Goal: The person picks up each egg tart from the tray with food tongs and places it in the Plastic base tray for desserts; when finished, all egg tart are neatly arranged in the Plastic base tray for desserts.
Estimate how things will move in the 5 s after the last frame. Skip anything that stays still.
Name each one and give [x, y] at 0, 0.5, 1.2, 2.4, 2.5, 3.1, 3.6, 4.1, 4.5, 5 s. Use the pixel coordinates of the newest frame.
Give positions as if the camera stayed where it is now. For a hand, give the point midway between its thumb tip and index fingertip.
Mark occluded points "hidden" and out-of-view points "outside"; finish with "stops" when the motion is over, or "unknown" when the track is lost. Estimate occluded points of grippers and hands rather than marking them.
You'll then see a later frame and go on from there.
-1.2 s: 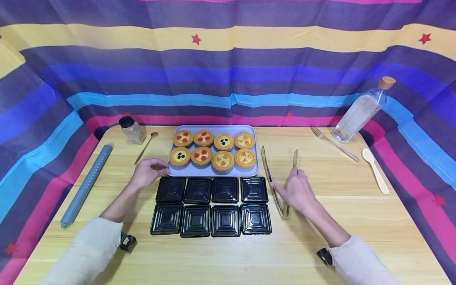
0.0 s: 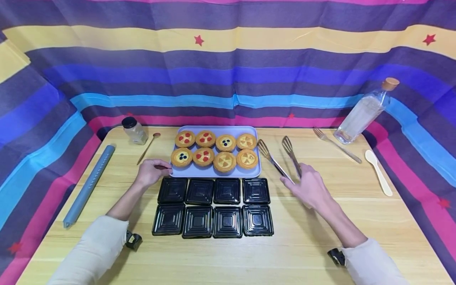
metal food tongs: [289, 168] [275, 169] [274, 168] [289, 197] [286, 194] [250, 171] [248, 169] [256, 184] [258, 195] [248, 184]
egg tart with yellow fruit: [247, 159] [247, 159] [247, 158] [257, 188] stops
egg tart with yellow fruit: [224, 162] [224, 162] [224, 162] [224, 162] [224, 162] [224, 162] [225, 162] [226, 175] [228, 188] [227, 188]
right hand: [291, 175] [281, 173] [281, 172] [298, 202] [294, 199] [260, 176] [256, 176] [265, 188] [268, 200] [257, 190]

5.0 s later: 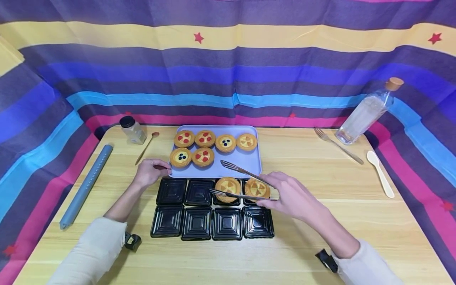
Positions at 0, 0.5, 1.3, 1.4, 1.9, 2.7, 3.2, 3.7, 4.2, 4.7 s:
metal food tongs: [249, 185] [230, 165] [229, 164] [230, 166] [227, 191] [221, 185] [206, 163] [203, 162] [207, 166] [200, 188]
egg tart with red berries: [203, 157] [203, 157] [204, 158] [204, 160] [197, 187] [199, 191] stops
egg tart with blueberries: [181, 158] [181, 158] [181, 158] [181, 158] [181, 158] [181, 158] [181, 158] [181, 157] [181, 162] [169, 186]
left hand: [166, 171] [166, 171] [166, 171] [166, 171] [167, 171] [166, 171] [166, 171] [165, 171] [165, 165] [167, 161]
right hand: [258, 191] [237, 172] [236, 172] [237, 173] [237, 195] [229, 190] [213, 169] [208, 170] [214, 174] [205, 192]

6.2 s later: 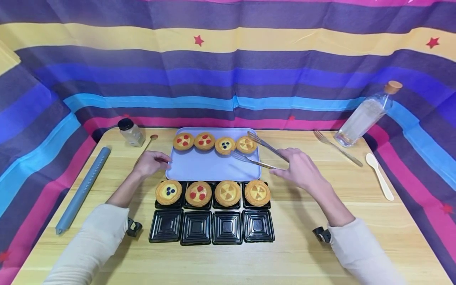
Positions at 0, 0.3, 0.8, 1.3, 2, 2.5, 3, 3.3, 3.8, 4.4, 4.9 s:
metal food tongs: [268, 156] [270, 155] [269, 154] [284, 162] [303, 220] [304, 237] [296, 232] [278, 201] [251, 154] [247, 153] [253, 159]
egg tart with yellow fruit: [247, 145] [247, 145] [247, 145] [253, 150] [258, 206] [260, 226] stops
right hand: [273, 162] [278, 159] [276, 159] [292, 167] [312, 226] [312, 244] [304, 236] [287, 206] [258, 159] [252, 157] [260, 164]

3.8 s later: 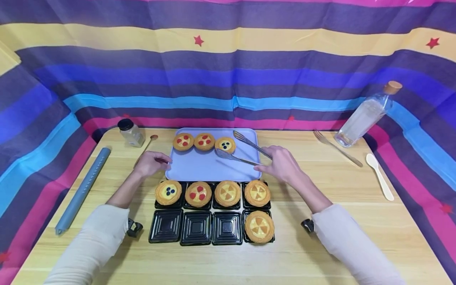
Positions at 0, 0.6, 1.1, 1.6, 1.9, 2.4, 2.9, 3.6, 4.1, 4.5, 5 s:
metal food tongs: [251, 154] [246, 153] [253, 159] [260, 196] [263, 220] [264, 229] [262, 229] [236, 159] [228, 148] [228, 149] [237, 161]
egg tart with blueberries: [225, 146] [225, 146] [227, 151] [224, 189] [226, 214] [228, 225] stops
egg tart with red berries: [204, 142] [204, 142] [204, 142] [204, 142] [204, 142] [204, 142] [204, 142] [204, 142] [204, 142] [206, 142] [209, 154]
right hand: [258, 159] [252, 157] [260, 165] [268, 202] [271, 225] [272, 235] [270, 234] [243, 163] [231, 151] [231, 152] [244, 164]

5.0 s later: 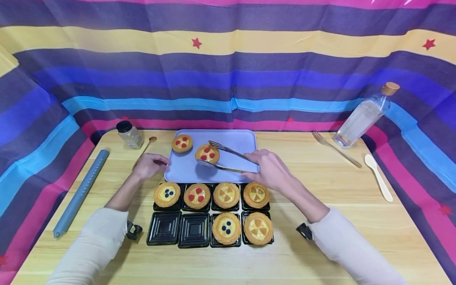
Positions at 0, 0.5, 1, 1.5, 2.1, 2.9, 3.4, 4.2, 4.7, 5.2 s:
metal food tongs: [236, 162] [239, 204] [229, 228] [230, 230] [225, 190] [205, 146] [202, 146] [216, 175] [201, 215] [195, 224]
egg tart with red berries: [207, 155] [200, 198] [193, 227] stops
egg tart with red berries: [182, 143] [182, 143] [182, 143] [182, 143] [182, 143] [182, 143] [183, 143] [185, 171] [166, 217] [163, 227]
right hand: [242, 166] [247, 208] [238, 232] [238, 234] [232, 193] [209, 150] [208, 152] [222, 179] [211, 218] [204, 227]

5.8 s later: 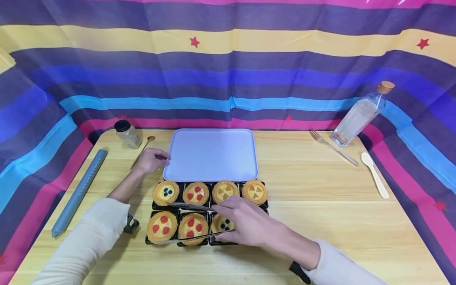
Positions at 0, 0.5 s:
metal food tongs: [202, 222] [267, 178]
right hand: [213, 225] [275, 190]

